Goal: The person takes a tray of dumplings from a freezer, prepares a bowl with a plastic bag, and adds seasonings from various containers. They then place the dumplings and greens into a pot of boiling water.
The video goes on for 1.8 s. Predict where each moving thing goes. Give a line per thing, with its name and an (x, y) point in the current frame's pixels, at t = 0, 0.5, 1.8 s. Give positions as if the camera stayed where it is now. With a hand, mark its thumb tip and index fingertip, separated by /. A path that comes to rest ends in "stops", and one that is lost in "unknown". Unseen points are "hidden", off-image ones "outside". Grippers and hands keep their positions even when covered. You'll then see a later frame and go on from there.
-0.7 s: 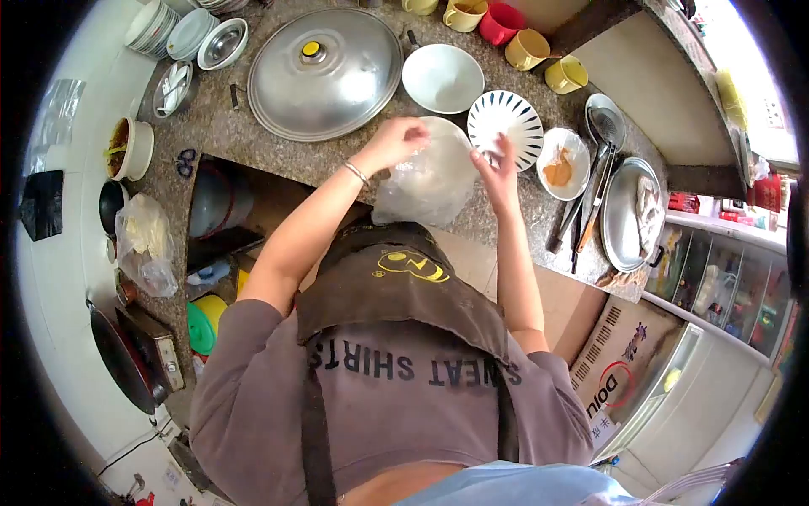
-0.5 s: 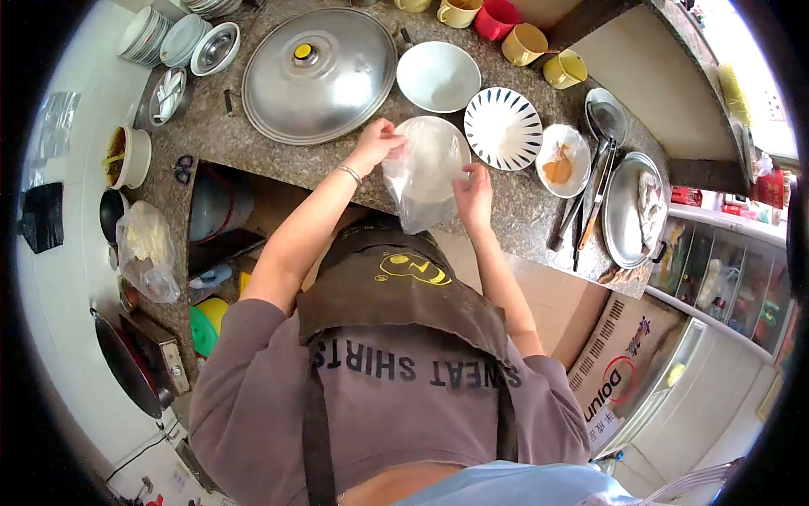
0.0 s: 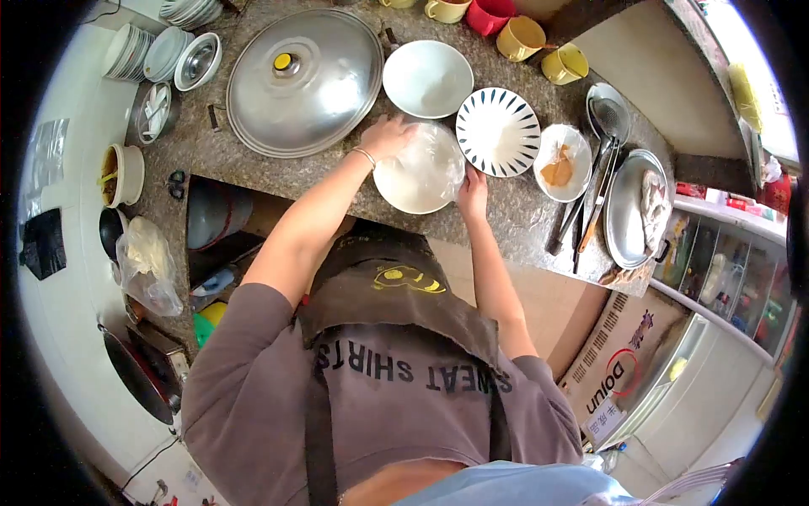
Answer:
clear plastic bag: (420, 167) (417, 177) (356, 143)
plain white bowl: (418, 167) (417, 175) (357, 144)
left hand: (414, 130)/(404, 117) (366, 201)/(370, 166) (65, 140)/(67, 136)
right hand: (468, 175)/(469, 162) (452, 218)/(463, 196) (322, 187)/(330, 187)

